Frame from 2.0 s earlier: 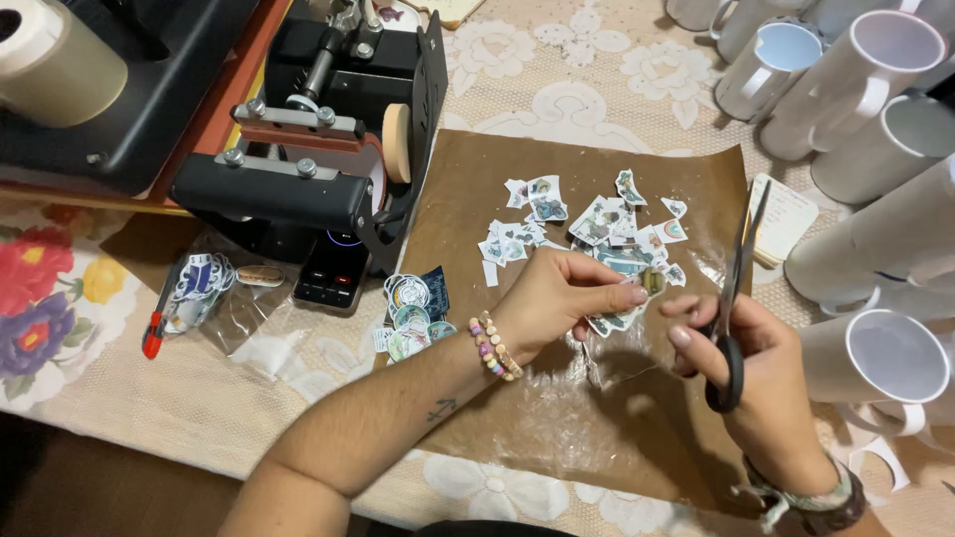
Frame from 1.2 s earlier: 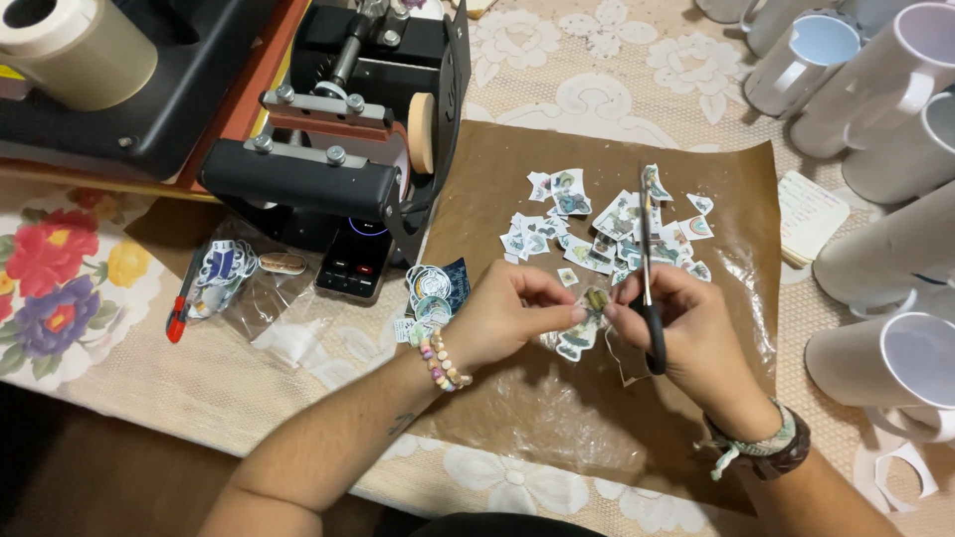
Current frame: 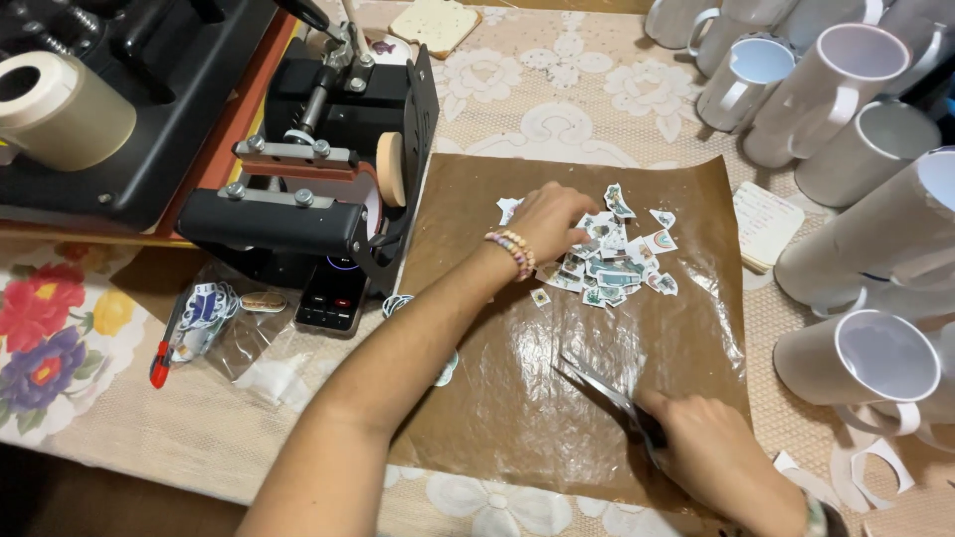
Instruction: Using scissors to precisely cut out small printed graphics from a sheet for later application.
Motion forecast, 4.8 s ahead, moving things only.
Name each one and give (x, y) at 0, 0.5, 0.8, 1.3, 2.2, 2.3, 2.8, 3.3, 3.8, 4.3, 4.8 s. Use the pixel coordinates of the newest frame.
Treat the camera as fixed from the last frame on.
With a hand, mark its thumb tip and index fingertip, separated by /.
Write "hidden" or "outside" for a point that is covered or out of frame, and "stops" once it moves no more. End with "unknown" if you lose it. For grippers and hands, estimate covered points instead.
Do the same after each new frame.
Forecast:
black-handled scissors: (624, 406) (739, 423) (686, 281) (669, 270) (630, 324) (629, 334) (617, 347) (617, 347) (617, 347) (623, 323) (630, 326)
rectangular printed sticker sheet: (600, 233) (589, 222) (597, 212) (623, 264) (591, 326) (594, 324) (603, 303) (605, 296) (605, 299) (581, 281) (583, 291)
left hand: (596, 241)/(599, 216) (595, 221)/(594, 211) (592, 203)/(593, 190) (616, 254)/(619, 228) (591, 291)/(579, 293) (592, 290)/(581, 294) (595, 282)/(583, 295) (591, 281)/(587, 251) (540, 278)/(595, 242) (583, 273)/(574, 307) (599, 298)/(598, 297)
right hand: (644, 440)/(649, 436) (725, 468)/(771, 463) (636, 299)/(671, 298) (610, 283)/(649, 285) (652, 350)/(644, 316) (637, 349)/(635, 320) (585, 301)/(597, 306) (607, 320)/(596, 341) (620, 320)/(616, 355) (632, 361)/(641, 328) (633, 362)/(644, 317)

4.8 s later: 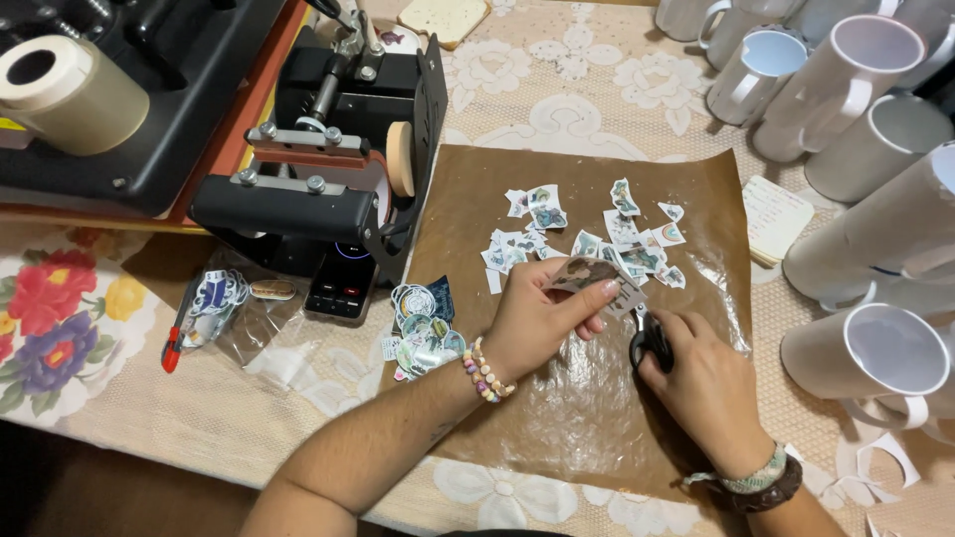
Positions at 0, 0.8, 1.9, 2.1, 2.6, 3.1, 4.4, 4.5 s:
black-handled scissors: (642, 321) (712, 294) (658, 336) (659, 339) (661, 336) (663, 337) (675, 333) (676, 333)
rectangular printed sticker sheet: (597, 283) (626, 286) (652, 270) (655, 273) (654, 273) (658, 275) stops
left hand: (614, 291)/(612, 290) (635, 310)/(595, 317) (655, 284)/(632, 320) (657, 287)/(637, 317) (657, 286)/(633, 322) (659, 289)/(639, 319) (668, 298)/(636, 337) (667, 300)/(640, 331)
right hand: (643, 357)/(655, 312) (645, 323)/(683, 319) (607, 368)/(628, 369) (608, 371)/(628, 370) (610, 367)/(631, 370) (611, 369)/(631, 368) (621, 361)/(639, 362) (622, 359)/(639, 362)

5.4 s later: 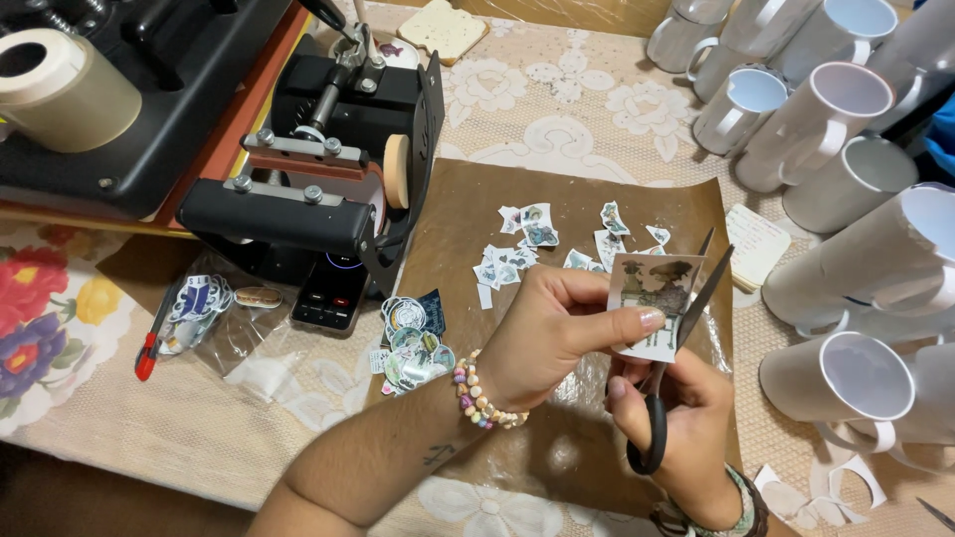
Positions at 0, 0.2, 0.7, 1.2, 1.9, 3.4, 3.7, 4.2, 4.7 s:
black-handled scissors: (670, 352) (669, 352) (670, 353) (665, 352) (658, 353) (665, 360) (670, 358) (678, 343) (683, 332)
rectangular printed sticker sheet: (652, 304) (650, 306) (640, 318) (637, 317) (624, 322) (633, 338) (637, 338) (641, 337) (646, 336)
left hand: (658, 321)/(624, 345) (659, 326)/(608, 332) (649, 305)/(631, 330) (647, 301)/(612, 332) (641, 307)/(590, 331) (651, 321)/(587, 349) (653, 325)/(588, 350) (655, 322)/(607, 349) (656, 322)/(633, 339)
right hand: (612, 379)/(624, 382) (613, 378)/(622, 374) (616, 387)/(621, 378) (617, 392)/(621, 386) (613, 392)/(636, 392) (614, 386)/(615, 370) (619, 384)/(623, 369) (619, 388)/(625, 362) (613, 381)/(638, 375)

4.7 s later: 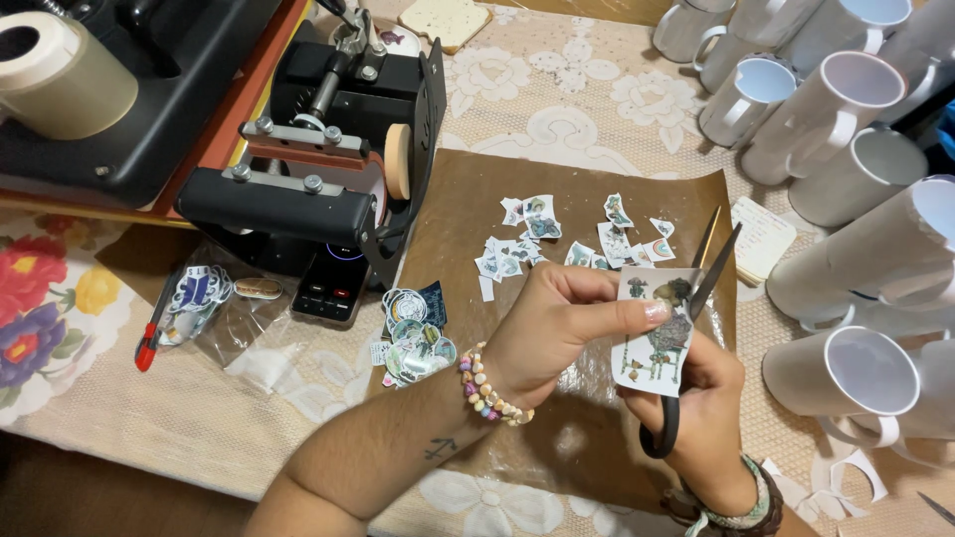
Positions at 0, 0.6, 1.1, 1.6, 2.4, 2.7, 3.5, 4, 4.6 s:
black-handled scissors: (688, 325) (698, 323) (690, 330) (681, 330) (695, 320) (677, 324) (714, 339) (715, 338) (686, 359)
rectangular printed sticker sheet: (652, 330) (659, 339) (651, 331) (633, 306) (651, 294) (628, 294) (676, 303) (677, 313) (655, 340)
black smartphone: (331, 279) (331, 279) (331, 279) (331, 279) (331, 279) (331, 279) (331, 279) (333, 280) (330, 304)
left hand: (662, 315)/(638, 332) (665, 329)/(652, 333) (661, 320)/(662, 317) (646, 296)/(649, 290) (723, 400)/(642, 381) (677, 322)/(659, 328) (658, 397)/(620, 305) (359, 313)/(287, 277) (358, 347)/(281, 299)
right hand: (616, 375)/(642, 369) (629, 369)/(648, 361) (623, 371)/(638, 333) (626, 363)/(648, 375) (643, 352)/(655, 369) (619, 362)/(635, 368) (654, 362)/(672, 366) (657, 362)/(661, 349) (638, 388)/(644, 383)

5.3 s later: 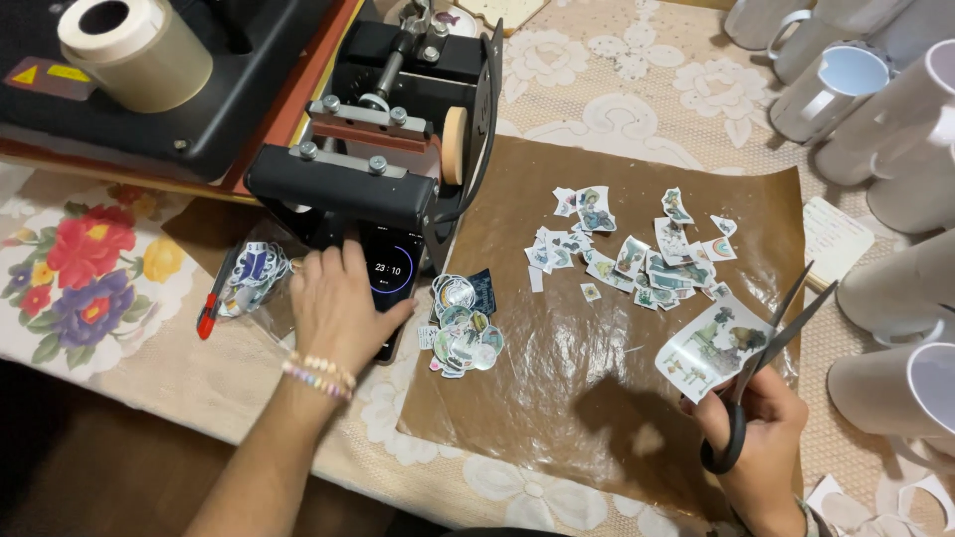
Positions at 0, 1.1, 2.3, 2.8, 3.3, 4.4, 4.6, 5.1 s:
black-handled scissors: (754, 367) (734, 371) (791, 328) (787, 331) (791, 330) (806, 331) (809, 334) (787, 338)
rectangular printed sticker sheet: (716, 345) (693, 355) (756, 289) (747, 291) (747, 289) (757, 285) (761, 282) (732, 274)
black smartphone: (385, 286) (383, 270) (386, 262) stops
left hand: (418, 299)/(355, 246) (399, 317)/(336, 274) (782, 299)/(764, 330) (775, 306)/(754, 334) (776, 308)/(763, 326) (790, 307)/(774, 321) (793, 309)/(755, 335) (750, 312)/(773, 264)
right hand: (695, 391)/(700, 386) (690, 402)/(696, 407) (716, 345)/(734, 358) (711, 351)/(730, 353) (717, 348)/(733, 342) (725, 352)/(742, 345) (725, 355)/(750, 368) (714, 372)/(725, 365)

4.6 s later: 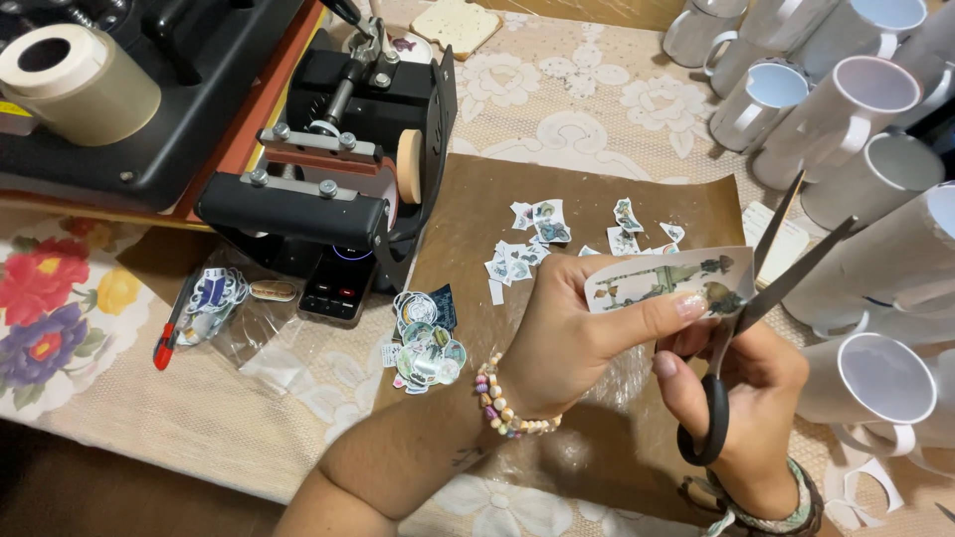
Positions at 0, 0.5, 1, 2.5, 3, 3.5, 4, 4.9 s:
black-handled scissors: (733, 328) (712, 333) (694, 333) (683, 328) (693, 326) (696, 323) (699, 327) (710, 305)
rectangular printed sticker sheet: (670, 282) (649, 276) (628, 276) (631, 279) (639, 290) (641, 290) (644, 296) (661, 306)
left hand: (698, 305)/(667, 331) (663, 310)/(686, 265) (642, 312)/(661, 270) (645, 316)/(661, 286) (649, 271)/(643, 280) (656, 273)/(648, 289) (656, 281)/(652, 289) (666, 291)/(661, 299)
right hand: (660, 352)/(684, 363) (650, 369)/(660, 362) (657, 394)/(678, 398) (649, 387)/(668, 388) (650, 376)/(675, 377) (651, 373)/(676, 373) (656, 377)/(681, 374) (658, 354)/(681, 362)

